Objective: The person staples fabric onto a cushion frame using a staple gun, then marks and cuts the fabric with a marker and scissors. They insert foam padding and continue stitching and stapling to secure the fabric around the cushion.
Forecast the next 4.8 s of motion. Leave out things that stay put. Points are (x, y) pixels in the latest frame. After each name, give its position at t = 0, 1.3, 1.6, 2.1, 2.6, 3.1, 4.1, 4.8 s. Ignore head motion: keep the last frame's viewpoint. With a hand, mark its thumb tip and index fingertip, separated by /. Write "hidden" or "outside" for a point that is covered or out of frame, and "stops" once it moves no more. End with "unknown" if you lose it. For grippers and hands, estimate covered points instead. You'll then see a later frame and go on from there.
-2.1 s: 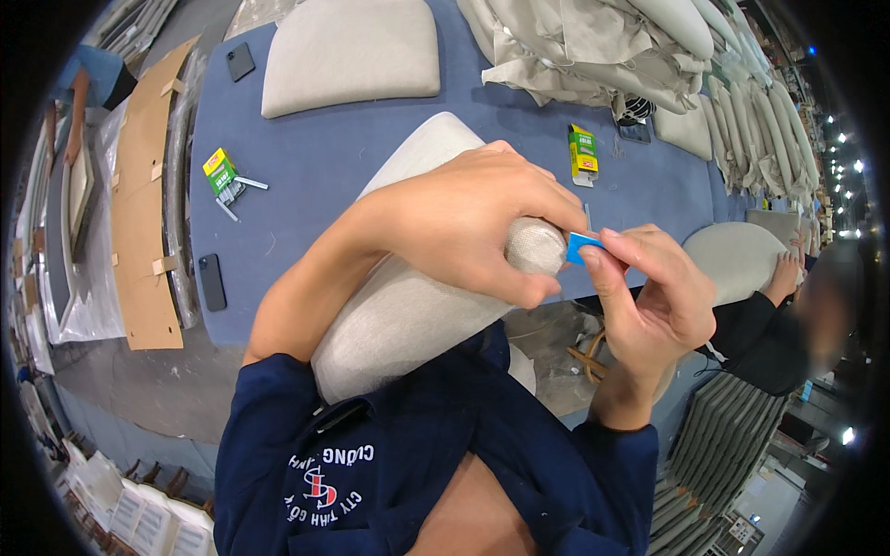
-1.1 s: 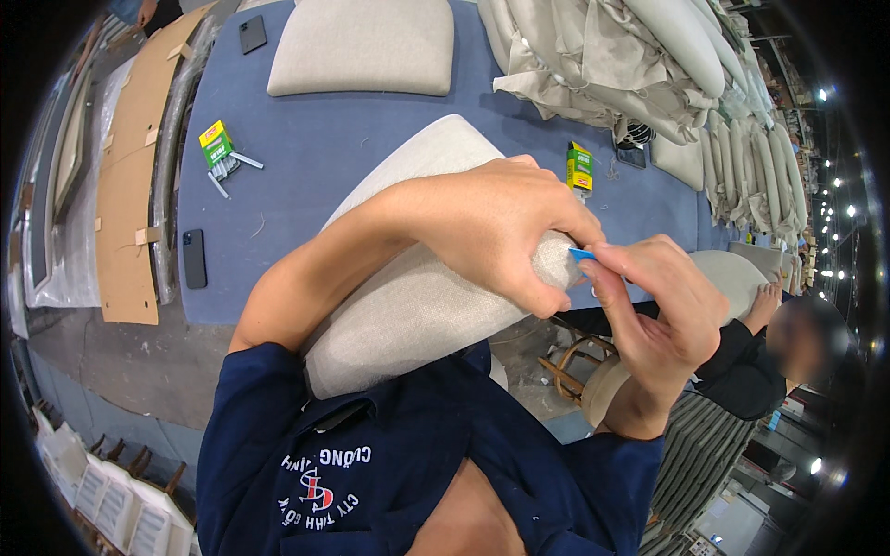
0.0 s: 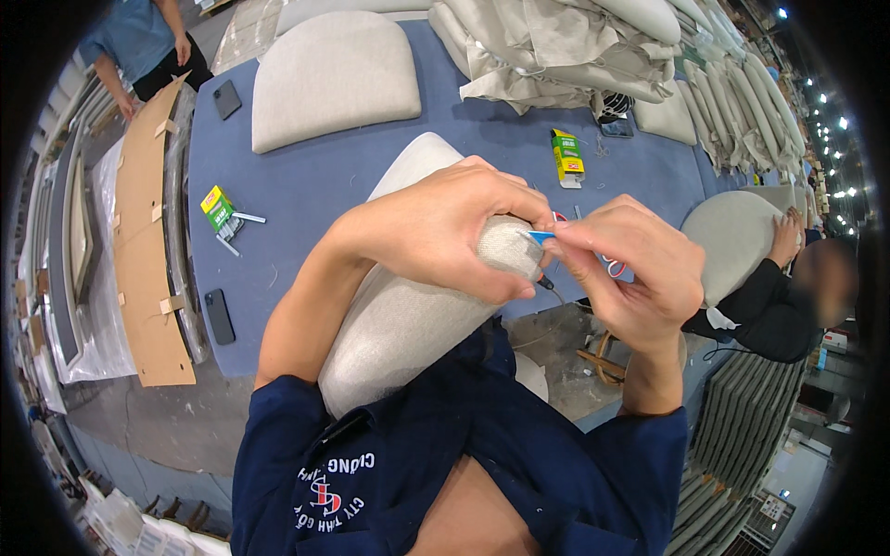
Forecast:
beige upholstered chair cushion: (414, 295) (405, 299) (406, 302) (394, 272) (380, 279) (394, 250) (252, 299) (238, 313)
small blue plastic scraper: (540, 238) (554, 245) (551, 243) (553, 273) (435, 316) (408, 307) (526, 200) (526, 200)
left hand: (511, 294)/(539, 249) (524, 297)/(541, 257) (527, 295)/(546, 255) (439, 302)/(464, 268) (400, 298)/(393, 279) (409, 338)/(396, 261) (125, 232)/(139, 197) (125, 243)/(137, 203)
right hand: (549, 245)/(561, 221) (555, 256)/(566, 232) (559, 257)/(565, 235) (549, 275)/(557, 250) (438, 311)/(442, 290) (420, 302)/(422, 274) (188, 228)/(180, 215) (167, 250)/(183, 218)

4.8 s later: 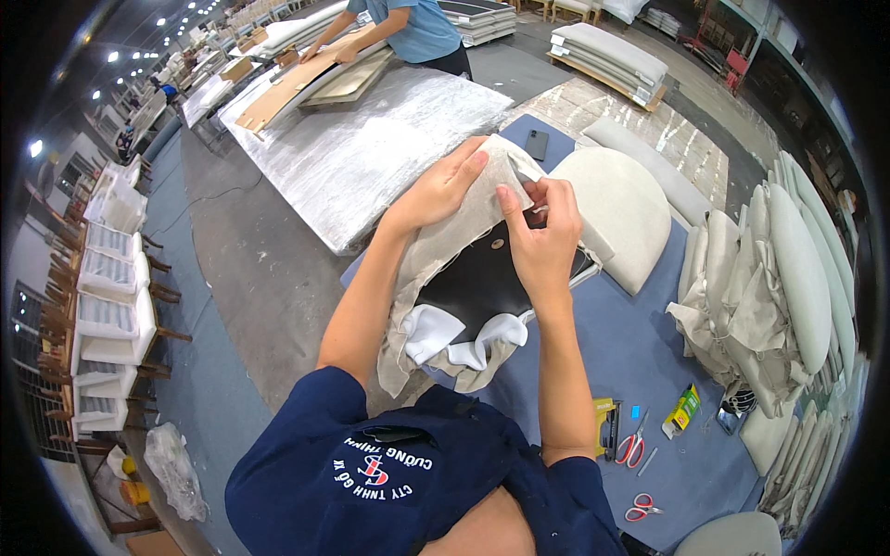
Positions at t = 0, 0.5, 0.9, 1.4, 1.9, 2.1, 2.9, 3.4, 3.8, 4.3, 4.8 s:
beige upholstered chair cushion: (480, 271) (488, 269) (490, 261) (485, 264) (489, 267) (498, 267) (532, 265) (509, 278) (508, 275) (506, 271) (500, 277)
yellow pneumatic staple gun: (605, 424) (605, 424) (605, 424) hidden hidden hidden (602, 418) (654, 351) (607, 284) (603, 266) (594, 272)
left hand: (483, 151)/(496, 143) (498, 154)/(505, 171) (498, 166)/(511, 173) (510, 192)/(507, 165) (526, 216)/(522, 177) (535, 221)/(527, 191) (534, 191)/(524, 165) (564, 215)/(544, 186) (562, 217)/(545, 185) (563, 214)/(545, 181) (559, 222)/(542, 188)
right hand: (503, 192)/(524, 193) (512, 211)/(534, 220) (519, 219)/(537, 229) (528, 217)/(534, 206) (542, 227)/(544, 215) (551, 233)/(551, 219) (583, 421)/(608, 408) (621, 345)/(642, 322) (581, 292)/(613, 243) (590, 268)/(615, 228) (580, 278)/(606, 227)

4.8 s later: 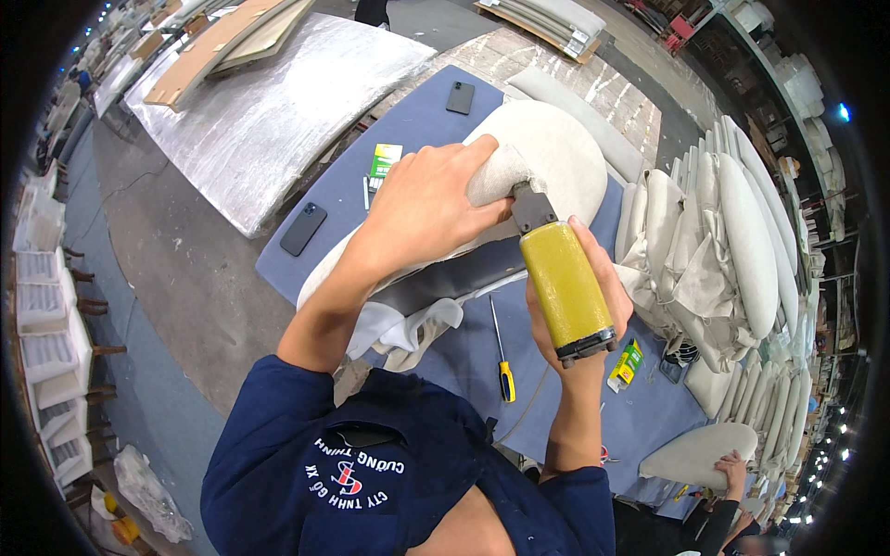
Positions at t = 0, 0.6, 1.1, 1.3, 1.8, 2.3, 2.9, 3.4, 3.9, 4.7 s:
beige upholstered chair cushion: (438, 271) (424, 238) (354, 250) (317, 269) (340, 275) (389, 238) (382, 247) (381, 229) (376, 237) (383, 244)
yellow pneumatic staple gun: (563, 282) (566, 377) (549, 392) (545, 380) (543, 393) stops
long yellow-handled screwdriver: (502, 357) (502, 357) (502, 357) (502, 357) (512, 341) (512, 353) stops
left hand: (509, 204)/(487, 162) (458, 129)/(442, 115) (192, 181)/(196, 156) (164, 216)/(168, 193) (147, 260)/(154, 229) (332, 113)/(310, 123) (319, 102)/(286, 114) (302, 133)/(276, 157) (309, 139)/(280, 162) (324, 141)/(289, 160)
right hand: (535, 273)/(572, 219) (551, 368)/(562, 362) (532, 395)/(559, 372) (534, 382)/(554, 367) (500, 358)/(514, 350) (424, 310)/(426, 299) (340, 324)/(343, 298) (335, 340)/(335, 318) (347, 352)/(340, 336) (354, 356)/(342, 346)

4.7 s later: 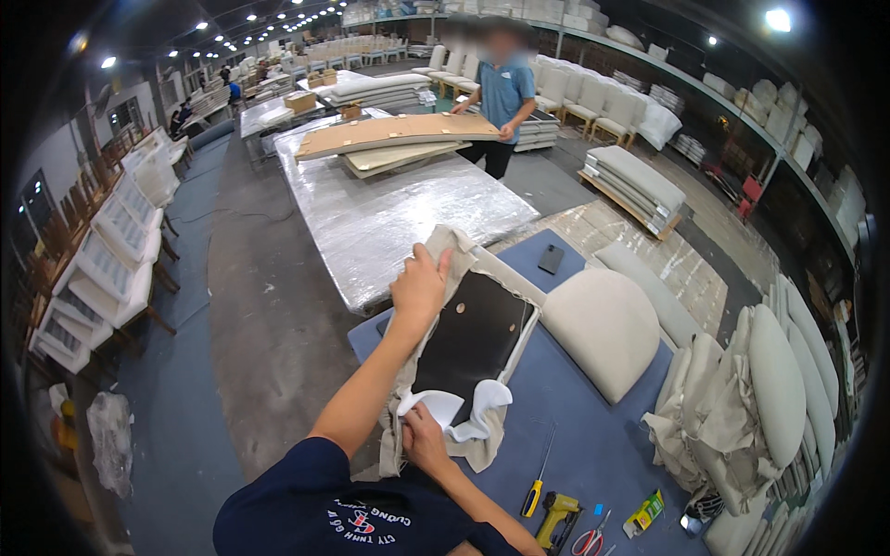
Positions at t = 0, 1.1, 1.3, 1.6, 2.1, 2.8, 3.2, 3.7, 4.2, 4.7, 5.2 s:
beige upholstered chair cushion: (466, 341) (466, 342) (486, 349) (472, 370) (451, 366) (468, 369) (489, 370) (442, 374) (465, 391) (468, 372) (462, 374)
small wad of white padding: hidden hidden hidden hidden (396, 494) hidden hidden (560, 481) (572, 437) (571, 455) (570, 452)
left hand: (450, 251)/(419, 256) (476, 253)/(445, 252) (495, 246)/(465, 248) (495, 238)/(473, 233) (426, 261)/(400, 262) (444, 277)/(433, 263) (439, 330)/(424, 289) (342, 308)/(342, 261) (335, 279)/(333, 251) (367, 245)/(375, 231) (341, 260)/(347, 239)
right hand: (407, 423)/(401, 410) (408, 427)/(412, 419) (406, 410)/(406, 409) (431, 426)/(432, 419) (420, 488)/(418, 484) (513, 467)/(514, 463) (515, 503)/(518, 501) (550, 470)/(561, 462) (556, 431)/(571, 404) (560, 440)/(574, 421) (562, 439)/(572, 419)

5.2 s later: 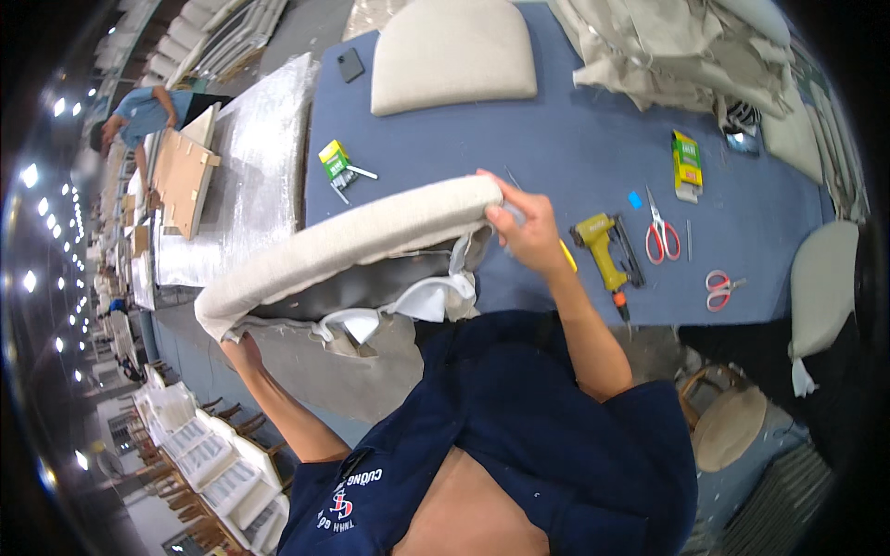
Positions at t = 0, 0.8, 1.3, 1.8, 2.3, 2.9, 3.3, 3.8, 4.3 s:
beige upholstered chair cushion: (355, 264) (374, 245) (365, 237) (393, 311) (421, 310) (356, 314) stops
long yellow-handled screwdriver: (563, 250) (563, 250) (563, 250) (563, 250) (563, 250) (560, 188) (528, 352) (493, 312) (379, 217)
small wad of white padding: (512, 213) (434, 115) (413, 113) (448, 181) (461, 204) (483, 245) (503, 283) (493, 260) hidden
left hand: (228, 314)/(214, 299) (269, 336)/(270, 319) (278, 332)/(273, 317) (274, 337)/(287, 297) (399, 265)/(419, 236) (305, 178)/(362, 187) (302, 160)/(356, 171) (297, 150)/(348, 159) (291, 159)/(341, 163)
right hand: (484, 213)/(477, 180) (408, 124)/(393, 95) (380, 121)/(373, 98) (424, 213)/(388, 183) (545, 205)/(546, 199) (535, 189)/(547, 161) (533, 309)/(559, 225) (434, 214)/(458, 183) (415, 196)/(432, 157)

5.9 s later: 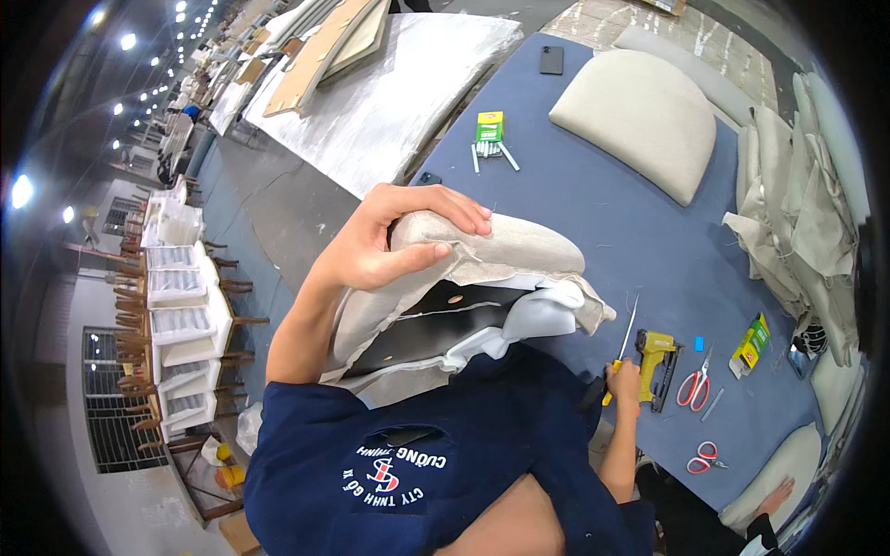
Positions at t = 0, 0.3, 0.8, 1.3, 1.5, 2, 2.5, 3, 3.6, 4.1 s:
beige upholstered chair cushion: (459, 295) (450, 305) (514, 291) (537, 234) (540, 242) (553, 305) (513, 328) (507, 340) stops
small wad of white padding: hidden hidden hidden hidden hidden hidden (667, 425) (599, 239) (528, 210) (572, 211)
long thin metal needle: hidden hidden hidden hidden hidden hidden hidden (669, 161) (666, 231) (670, 260)
left hand: (443, 251)/(472, 229) (451, 251)/(474, 236) (284, 245)/(314, 199) (414, 233)/(364, 184) (461, 252)/(416, 193) (474, 340)/(454, 270) (477, 353)/(488, 326) (522, 307)/(536, 267) (510, 209)/(521, 186) (553, 208)/(572, 191)
right hand: (606, 363)/(622, 362) (611, 322)/(627, 309) (648, 298)/(667, 260) (708, 262)/(706, 253) (679, 302)/(683, 300) (670, 397)/(671, 407) (687, 401)/(681, 403) (646, 204)/(629, 204) (634, 243)/(635, 223) (585, 223)/(593, 209)

